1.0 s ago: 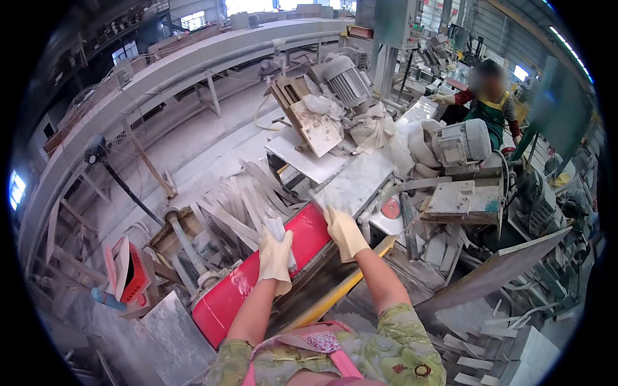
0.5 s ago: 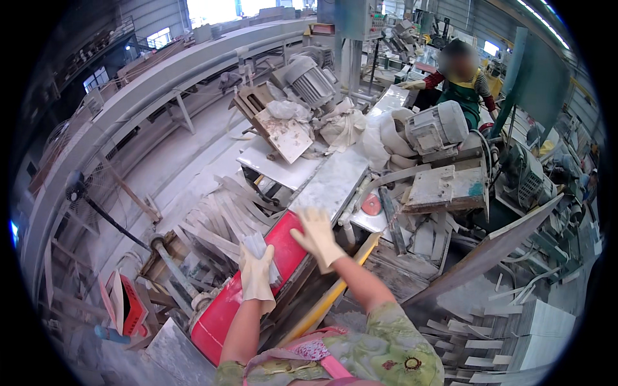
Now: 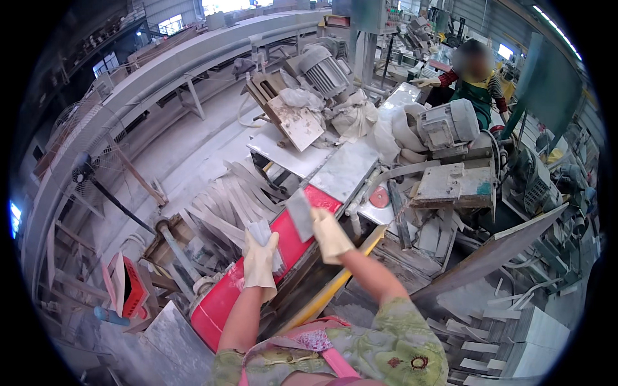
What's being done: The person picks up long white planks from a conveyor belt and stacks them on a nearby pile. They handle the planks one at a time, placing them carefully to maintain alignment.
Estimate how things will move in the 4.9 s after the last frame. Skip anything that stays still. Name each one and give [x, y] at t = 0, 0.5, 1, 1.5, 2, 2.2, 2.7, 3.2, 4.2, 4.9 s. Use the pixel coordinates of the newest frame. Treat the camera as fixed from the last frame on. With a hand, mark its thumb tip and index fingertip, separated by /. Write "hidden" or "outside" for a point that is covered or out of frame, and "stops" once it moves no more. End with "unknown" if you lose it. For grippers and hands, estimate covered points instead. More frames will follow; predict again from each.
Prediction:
stack of grey-white marble tiles: [263, 241] [264, 244] [263, 243] [265, 247] [263, 247] [264, 250] [266, 239] [252, 273] [233, 279] [237, 275]
small grey marble tile: hidden [330, 188] [307, 210] hidden hidden hidden hidden hidden hidden hidden
small grey marble tile: hidden hidden hidden [337, 178] [336, 176] [303, 216] hidden hidden hidden hidden
left hand: [278, 236]/[247, 229] [278, 240]/[244, 230] [276, 241]/[242, 232] [278, 246]/[239, 229] [276, 248]/[239, 232] [275, 247]/[239, 229] [281, 241]/[243, 223] [251, 286]/[245, 245] [224, 287]/[204, 276] [243, 297]/[221, 262]
right hand: [313, 210]/[311, 217] [321, 206]/[330, 187] [322, 206]/[318, 216] [314, 202]/[322, 187] [337, 178]/[339, 176] [319, 209]/[314, 217] [267, 263]/[279, 250] [233, 312]/[241, 301] [248, 258]/[246, 250] [241, 262]/[238, 253]

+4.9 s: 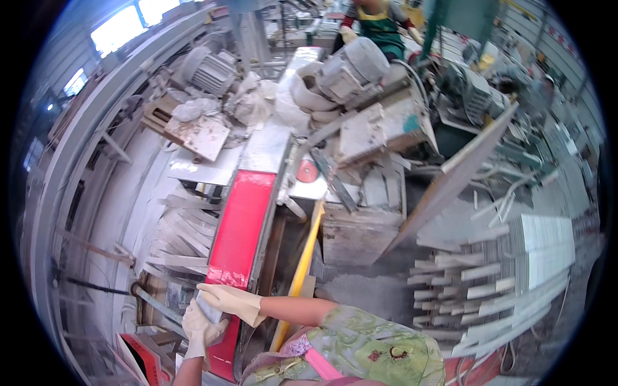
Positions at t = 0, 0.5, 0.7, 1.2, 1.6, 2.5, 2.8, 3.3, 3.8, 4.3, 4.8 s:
stack of grey-white marble tiles: [210, 307] [208, 304] [209, 306] [311, 353] [453, 375] [514, 338] [535, 325] [550, 303] stops
left hand: [226, 324]/[192, 301] [217, 309]/[196, 285] [220, 317]/[203, 291] [319, 367]/[313, 334] outside/[463, 361] [509, 347]/[521, 322] [532, 331]/[542, 313] [547, 303]/[556, 299] [547, 300]/[555, 298] [549, 300]/[558, 298] [560, 284]/[562, 280]
right hand: [205, 295]/[201, 286] [230, 308]/[231, 285] [324, 336]/[326, 318] outside outside outside [512, 352]/[509, 349] [528, 325]/[523, 322] [530, 324]/[526, 321] [527, 322]/[524, 318] [547, 325]/[544, 320]

